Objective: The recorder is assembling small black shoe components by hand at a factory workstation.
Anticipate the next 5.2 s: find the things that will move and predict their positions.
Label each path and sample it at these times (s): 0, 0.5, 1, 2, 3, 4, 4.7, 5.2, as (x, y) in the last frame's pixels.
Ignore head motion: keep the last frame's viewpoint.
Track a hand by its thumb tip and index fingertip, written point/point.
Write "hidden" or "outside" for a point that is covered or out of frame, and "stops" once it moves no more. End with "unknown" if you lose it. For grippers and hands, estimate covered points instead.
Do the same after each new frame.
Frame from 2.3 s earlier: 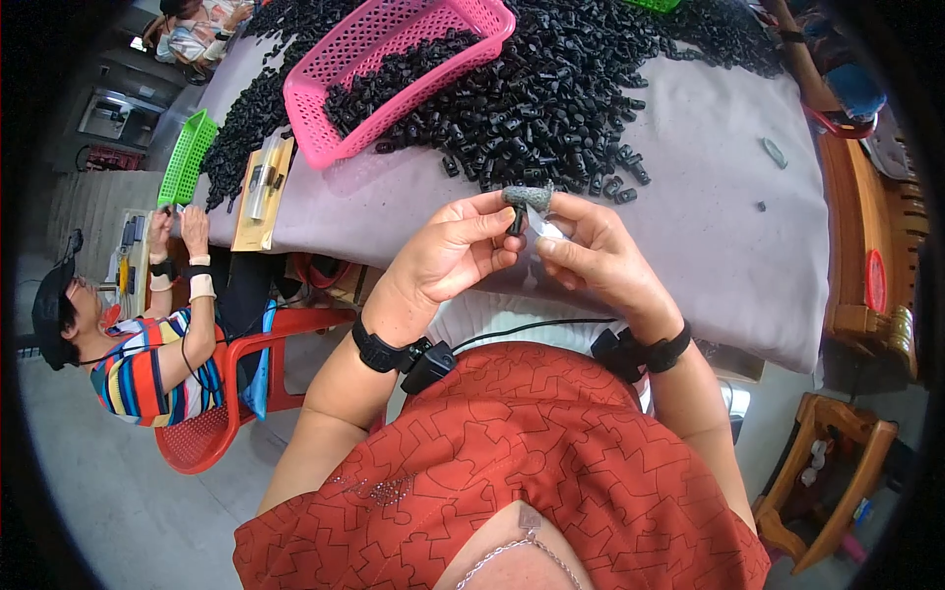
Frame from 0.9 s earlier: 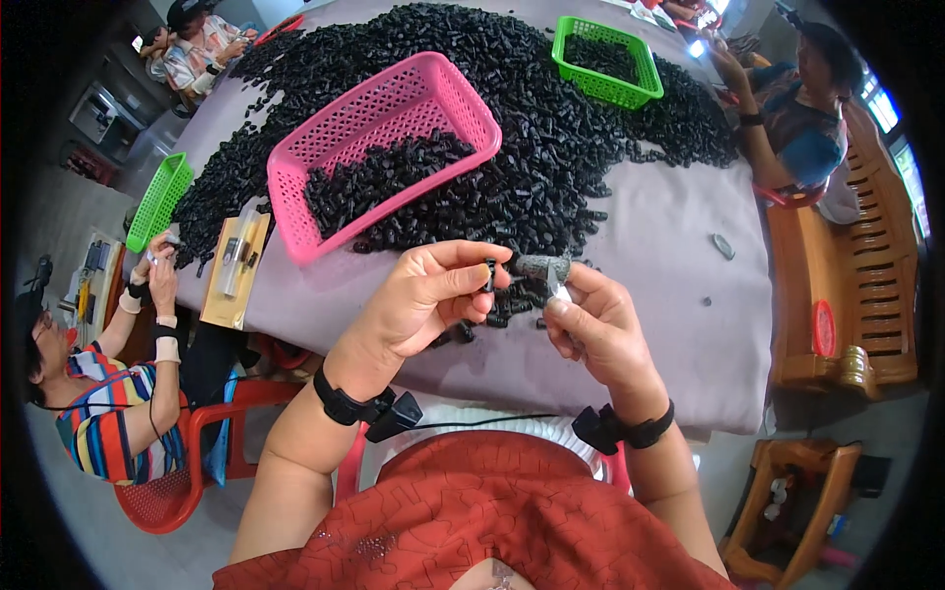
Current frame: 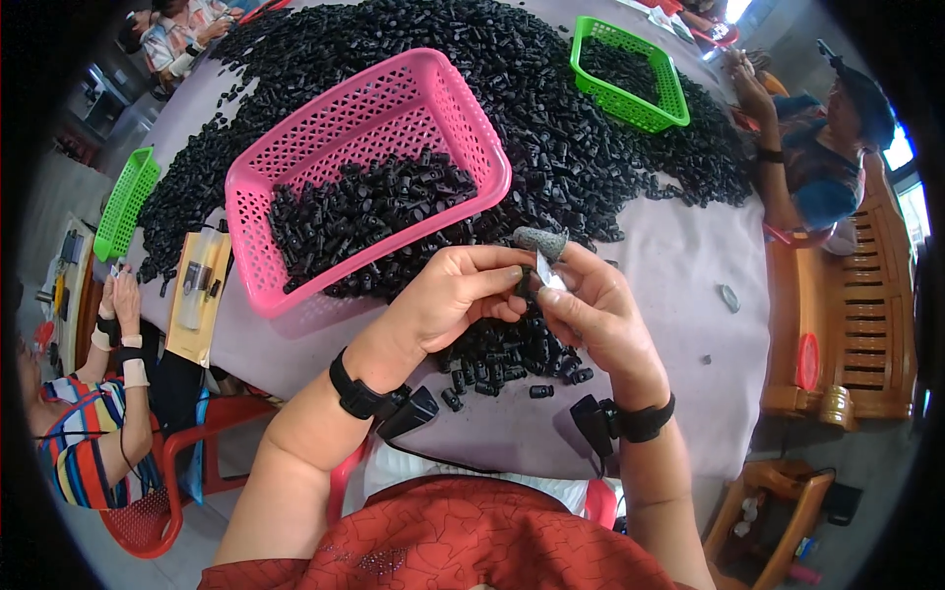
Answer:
small trimming knife: (552, 282) (545, 309) (546, 324) (543, 319) (543, 321) (547, 318) (545, 316) (543, 325)
small black plastic part: (527, 280) (528, 306) (523, 304) (521, 296) (520, 305) stops
right hand: (544, 290)/(527, 244) (537, 319)/(516, 267) (543, 339)/(518, 279) (539, 331)/(519, 264) (538, 337)/(512, 277) stops

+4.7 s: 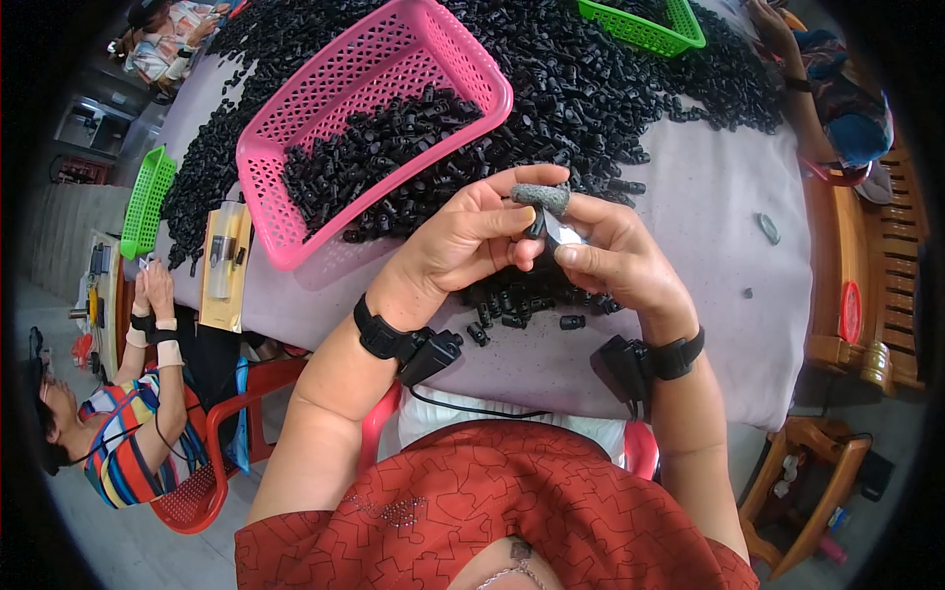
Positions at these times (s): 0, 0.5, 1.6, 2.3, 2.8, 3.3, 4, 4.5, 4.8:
small trimming knife: (565, 236) (564, 245) (565, 240) (584, 229) (608, 190) (604, 190) (592, 193) stops
left hand: (529, 204)/(561, 174) (527, 208)/(559, 171) (529, 212)/(563, 179) (529, 207)/(550, 163) (394, 110)/(384, 79) (520, 199)/(527, 179) (520, 196)/(519, 183) (521, 197)/(523, 179) (527, 190)/(525, 177)
right hand: (557, 257)/(529, 198) (555, 261)/(526, 199) (559, 255)/(524, 200) (580, 238)/(546, 183) (599, 187)/(580, 167) (597, 184)/(581, 179) (584, 191)/(566, 174) (583, 194)/(563, 172) (580, 198)/(563, 169)

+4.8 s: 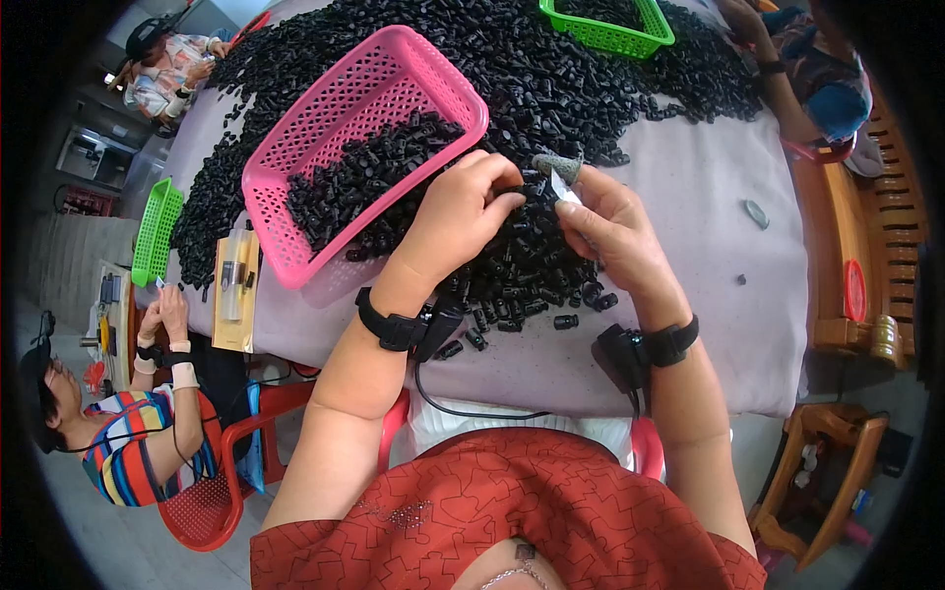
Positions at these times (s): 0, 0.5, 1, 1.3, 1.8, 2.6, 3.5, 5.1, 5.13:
small trimming knife: (569, 196) (554, 216) (552, 219) (553, 219) (552, 215) (553, 212) (564, 209) (575, 192) (575, 192)
small black plastic part: (520, 192) (529, 189) (528, 197) (528, 199) (528, 198) (530, 197) (539, 200) hidden hidden
left hand: (513, 200)/(510, 188) (513, 176)/(530, 172) (513, 177)/(532, 166) (516, 178)/(535, 165) (515, 182)/(538, 167) (517, 178)/(540, 168) (522, 183)/(546, 168) (527, 214)/(539, 191) (530, 215)/(543, 192)
right hand: (560, 202)/(543, 177) (547, 229)/(536, 170) (546, 229)/(529, 186) (549, 229)/(529, 186) (549, 224)/(528, 179) (548, 225)/(529, 180) (557, 214)/(537, 185) (562, 195)/(553, 184) (562, 195)/(553, 183)

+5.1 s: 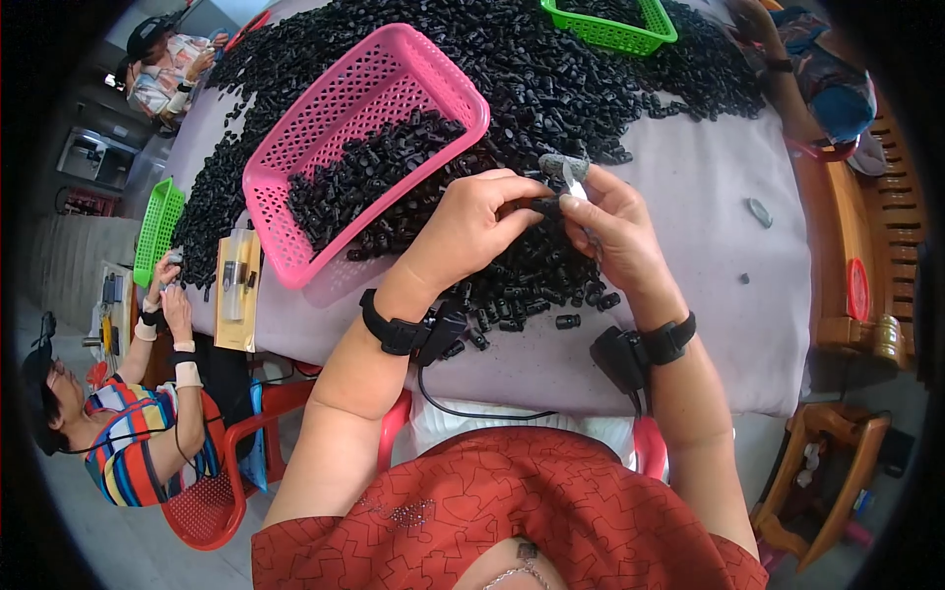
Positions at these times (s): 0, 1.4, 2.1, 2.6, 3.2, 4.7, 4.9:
small trimming knife: (576, 192) (554, 211) (557, 211) (558, 211) (587, 182) (567, 198) (572, 195)
small black plastic part: (545, 205) (537, 192) (536, 193) (537, 196) (407, 107) hidden hidden
left hand: (531, 214)/(544, 192) (522, 179)/(534, 180) (525, 183)/(537, 183) (525, 183)/(538, 183) (419, 119)/(409, 102) (510, 170)/(525, 167) (515, 174)/(528, 169)
right hand: (563, 194)/(554, 182) (550, 221)/(535, 172) (553, 218)/(535, 175) (553, 221)/(534, 174) (581, 179)/(567, 155) (559, 204)/(545, 172) (561, 199)/(548, 173)

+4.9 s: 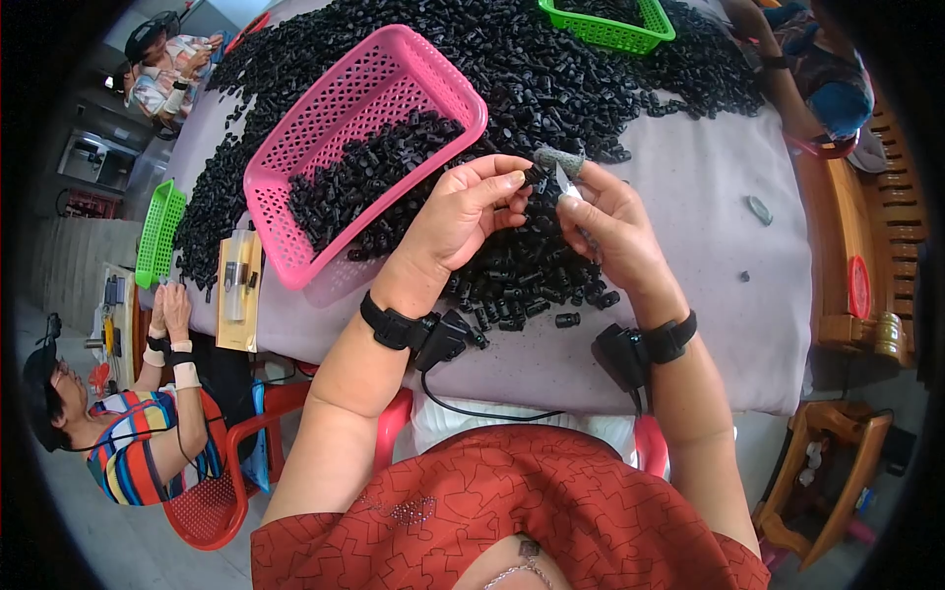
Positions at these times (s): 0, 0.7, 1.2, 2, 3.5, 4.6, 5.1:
small trimming knife: (570, 193) (568, 197) (564, 196) (549, 212) (576, 187) (572, 189) (563, 194)
small black plastic part: (532, 176) (529, 179) (519, 180) (530, 196) (522, 183) stops
right hand: (560, 197)/(546, 172) (557, 201)/(541, 184) (563, 195)/(548, 160) (545, 218)/(526, 181) (566, 187)/(550, 180) (568, 185)/(551, 173) (559, 196)/(543, 167)

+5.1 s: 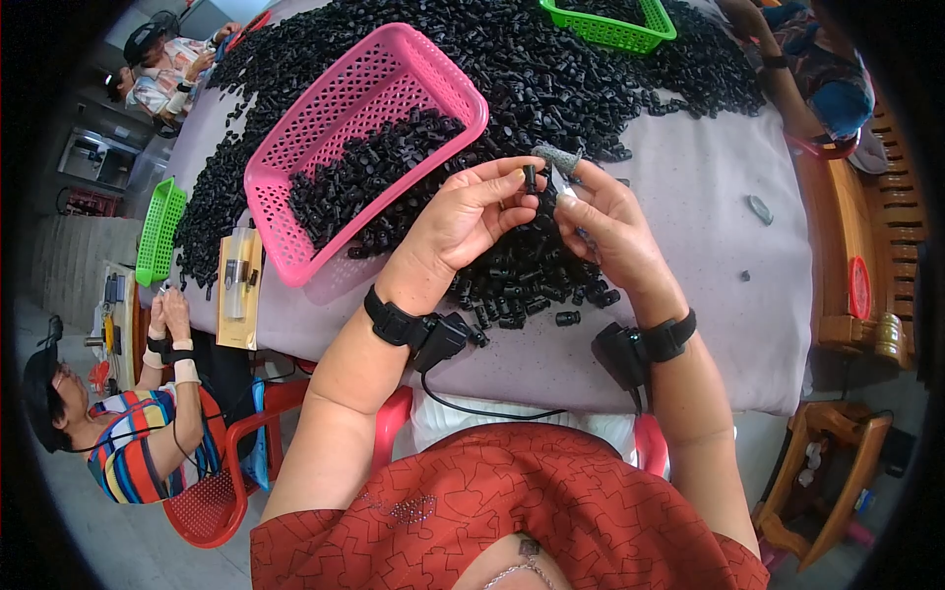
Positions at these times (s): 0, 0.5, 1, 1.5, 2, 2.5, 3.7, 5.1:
small trimming knife: (564, 192) (548, 209) (549, 209) (555, 206) (560, 202) (571, 185) stops
small black plastic part: (530, 180) (528, 195) (528, 194) (531, 194) (538, 197) (390, 105) hidden hidden
left hand: (516, 170)/(535, 162) (518, 177)/(536, 161) (518, 177)/(539, 164) (520, 179)/(545, 167) (524, 182)/(544, 169) (399, 115)/(390, 96) (509, 211)/(515, 195) (523, 175)/(533, 171)
right hand: (560, 194)/(544, 164) (545, 217)/(527, 172) (546, 218)/(524, 177) (552, 207)/(527, 189) (554, 204)/(530, 191) (566, 185)/(556, 194) (563, 187)/(544, 182) (560, 188)/(547, 184)

